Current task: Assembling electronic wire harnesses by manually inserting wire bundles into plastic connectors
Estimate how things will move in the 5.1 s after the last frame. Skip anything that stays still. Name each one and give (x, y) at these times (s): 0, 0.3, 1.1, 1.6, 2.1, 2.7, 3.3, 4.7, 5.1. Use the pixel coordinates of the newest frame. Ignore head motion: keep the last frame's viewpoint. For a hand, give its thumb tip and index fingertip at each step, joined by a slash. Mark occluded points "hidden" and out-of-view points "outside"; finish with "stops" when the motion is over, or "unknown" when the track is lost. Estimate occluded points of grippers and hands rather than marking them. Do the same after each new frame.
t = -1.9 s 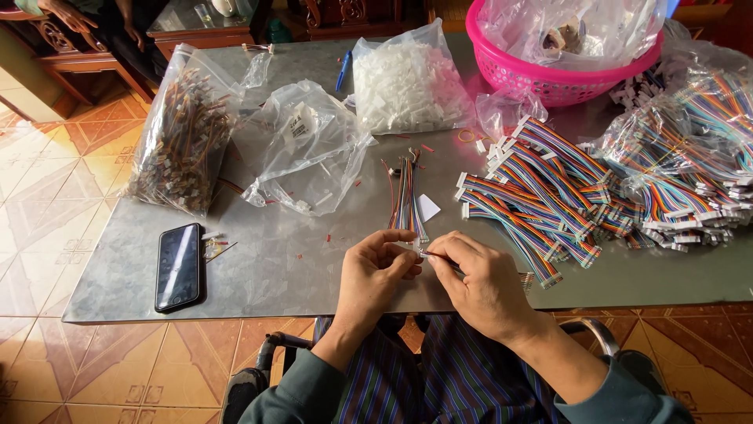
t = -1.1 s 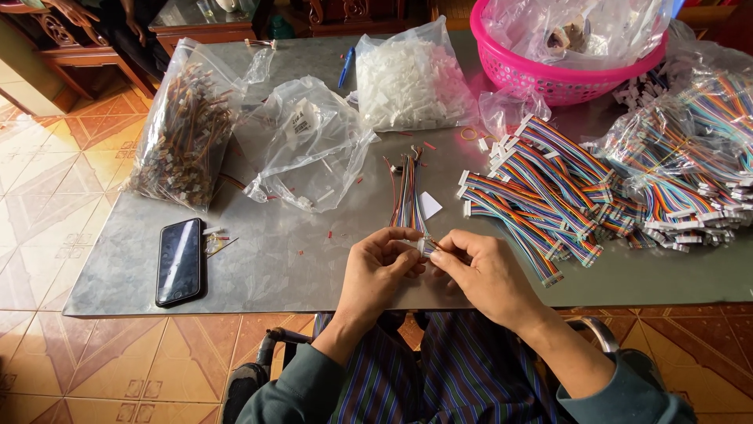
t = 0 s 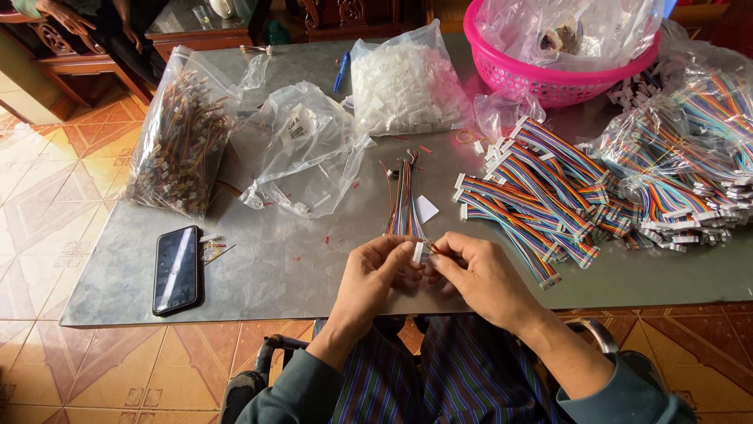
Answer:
rainbow ribbon wire harness: (432, 253) (430, 253) (454, 265) (438, 258) (439, 247) (438, 250) (448, 258) (456, 321) (459, 315)
small white plastic connector: (419, 251) (422, 247) (459, 205) (431, 195) (443, 190) (431, 192) (447, 199) hidden hidden
left hand: (415, 248)/(421, 246) (420, 248)/(423, 263) (466, 316)/(465, 330) (450, 303)/(455, 312) (438, 296)/(442, 308) (444, 300)/(443, 305) (451, 311)/(443, 322) (435, 263)/(427, 270) (433, 257)/(428, 264)
right hand: (430, 257)/(424, 268) (429, 257)/(426, 268) (462, 235)/(440, 245) (439, 291)/(438, 295) (436, 286)/(432, 291) (439, 285)/(435, 289) (450, 267)/(446, 269) (425, 280)/(424, 288) (431, 265)/(429, 273)

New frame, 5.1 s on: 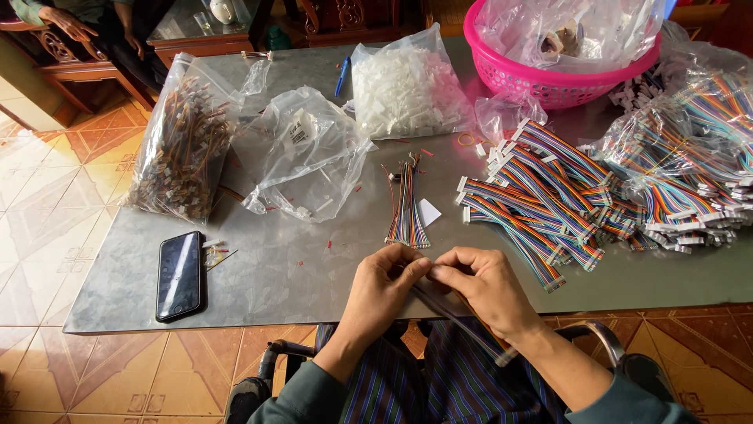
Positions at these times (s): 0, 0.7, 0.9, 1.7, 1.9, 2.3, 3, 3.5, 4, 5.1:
rainbow ribbon wire harness: (459, 318) (465, 314) (466, 314) (474, 315) (476, 317) (465, 309) (441, 275) (441, 274) (428, 266) (459, 296)
left hand: (432, 260)/(428, 268) (416, 257)/(422, 254) (416, 260)/(420, 252) (424, 270)/(425, 254) (426, 269)/(426, 256) (422, 265)/(421, 253) (423, 264)/(422, 252) (420, 261)/(420, 249) (418, 254)/(418, 268) (406, 245)/(408, 268)
right hand: (430, 269)/(428, 276) (437, 262)/(437, 269) (439, 263)/(435, 270) (442, 261)/(441, 270) (444, 261)/(443, 273) (437, 264)/(438, 270) (433, 263)/(438, 274) (431, 260)/(434, 272) (428, 266)/(425, 269) (433, 273)/(447, 293)

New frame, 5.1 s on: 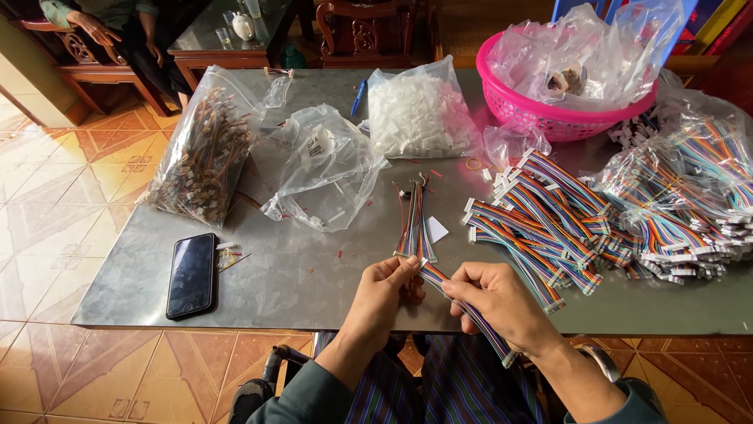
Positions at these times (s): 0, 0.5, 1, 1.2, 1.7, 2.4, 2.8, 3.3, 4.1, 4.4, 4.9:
rainbow ribbon wire harness: (466, 309) (531, 239) (536, 236) (536, 236) hidden hidden hidden hidden hidden hidden hidden
rainbow ribbon wire harness: (407, 226) (407, 226) (407, 226) (412, 217) (389, 177) (473, 255) (482, 256) (443, 252) (460, 263) (463, 273) (470, 304)
left hand: (417, 257)/(418, 278) (418, 260)/(420, 267) (421, 256)/(394, 237) (411, 249)/(395, 247) (379, 185)/(371, 162) (447, 308)/(437, 298) (459, 311)/(454, 294) (446, 299)/(445, 306) (452, 310)/(451, 320) (456, 324)/(452, 333) (464, 356)/(456, 362)
right hand: (443, 284)/(456, 305) (510, 219)/(516, 222) (456, 278)/(455, 269) (444, 287)/(446, 271) (420, 290)/(418, 256) (450, 265)/(450, 270) (459, 267)/(460, 273) (464, 274)/(446, 291) (443, 300)/(440, 301) (444, 297)/(445, 302) (454, 284)/(451, 285)

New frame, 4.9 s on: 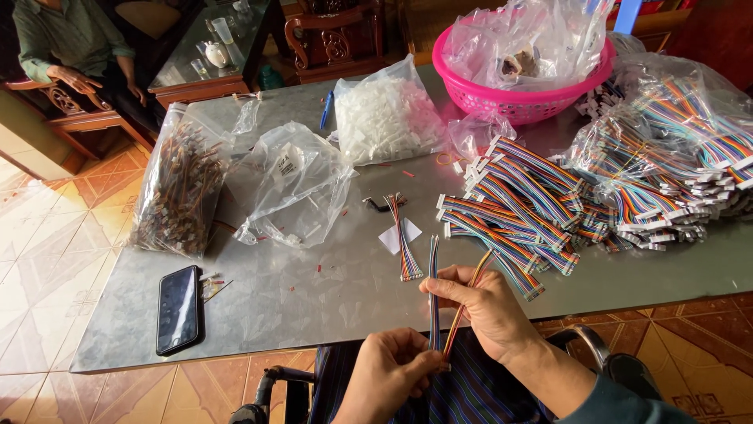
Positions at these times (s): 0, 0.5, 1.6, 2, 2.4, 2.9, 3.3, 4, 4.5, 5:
rainbow ribbon wire harness: (445, 302) (458, 323) (489, 298) (488, 290) (490, 290) (460, 295) (428, 286) (418, 278) (426, 280) (439, 291)
multicolored wire bundle: (402, 239) (402, 239) (390, 210) (384, 216) (380, 220) (375, 226) stops
small white plastic connector: (458, 168) (458, 168) (458, 168) (441, 200) (424, 233) (400, 281) (397, 267) (403, 267) (406, 271) (405, 275)
left hand: (444, 354)/(438, 361) (438, 319)/(428, 318) (404, 237)/(401, 239) (452, 173)/(467, 165) (436, 169)/(425, 166) (404, 283)/(401, 278) (393, 268)/(402, 260) (397, 263)/(404, 253) (399, 266)/(405, 256) (400, 275)/(403, 258)
right hand: (427, 284)/(425, 286) (432, 284)/(433, 290) (457, 258)/(456, 268) (455, 258)/(461, 264) (453, 256)/(461, 269) (425, 271)/(426, 279) (413, 283)/(419, 291) (413, 279)/(419, 288) (415, 278)/(425, 291) (416, 281)/(419, 289)

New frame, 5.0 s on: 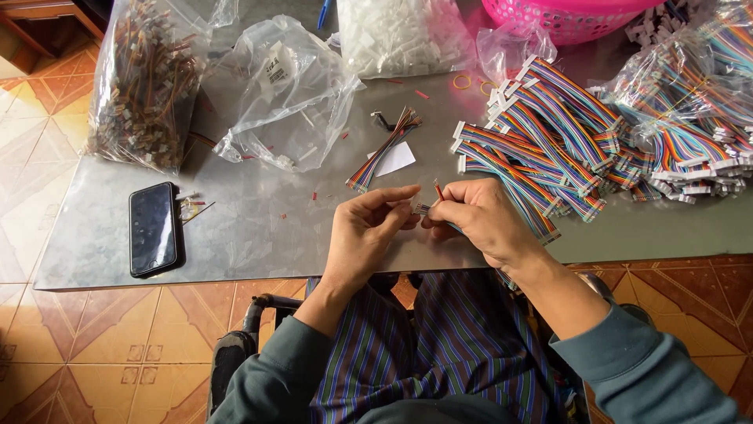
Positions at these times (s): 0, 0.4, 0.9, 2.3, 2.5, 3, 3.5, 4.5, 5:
rainbow ribbon wire harness: (453, 228) (446, 221) (441, 212) (443, 217) (431, 213) (435, 204) (432, 211) (429, 210) (426, 208)
left hand: (409, 208)/(413, 189) (410, 214)/(412, 191) (412, 213)/(413, 194) (409, 213)/(411, 193) (407, 212)/(410, 193) (410, 215)/(413, 195) (412, 216)/(414, 197) (409, 216)/(413, 198) (411, 199)/(419, 206)

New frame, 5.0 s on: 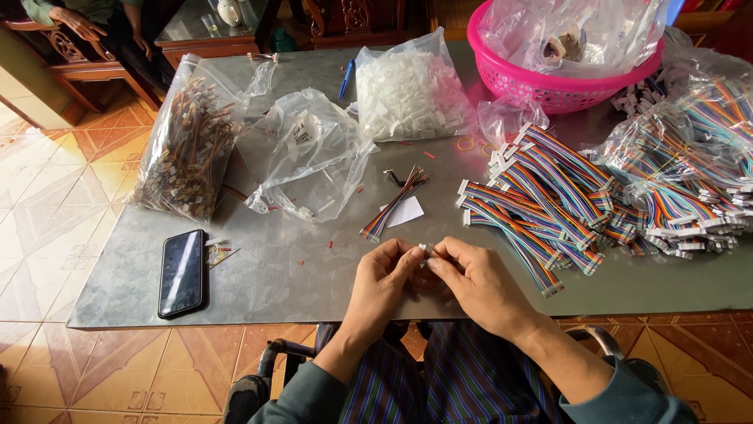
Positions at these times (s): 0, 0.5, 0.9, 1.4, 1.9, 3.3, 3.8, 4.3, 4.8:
rainbow ribbon wire harness: (434, 257) (435, 258) (453, 291) (467, 294) (441, 262) (453, 269) (465, 292) (458, 322) (462, 308)
small white plastic connector: (422, 250) (423, 250) (424, 251) (452, 229) (429, 198) (450, 209) (429, 237) hidden hidden
left hand: (420, 249)/(428, 255) (415, 245)/(423, 265) (418, 248)/(423, 266) (439, 282)/(448, 268) (453, 308)/(446, 321) (465, 330)/(461, 334) (460, 311)/(423, 317) (440, 264)/(433, 264) (437, 262)/(431, 267)
right hand: (434, 260)/(430, 272) (422, 258)/(418, 273) (424, 258)/(420, 271) (447, 246)/(445, 257) (438, 305)/(437, 301) (454, 271)/(454, 273) (455, 252)/(460, 258) (431, 278)/(437, 289) (436, 269)/(434, 273)

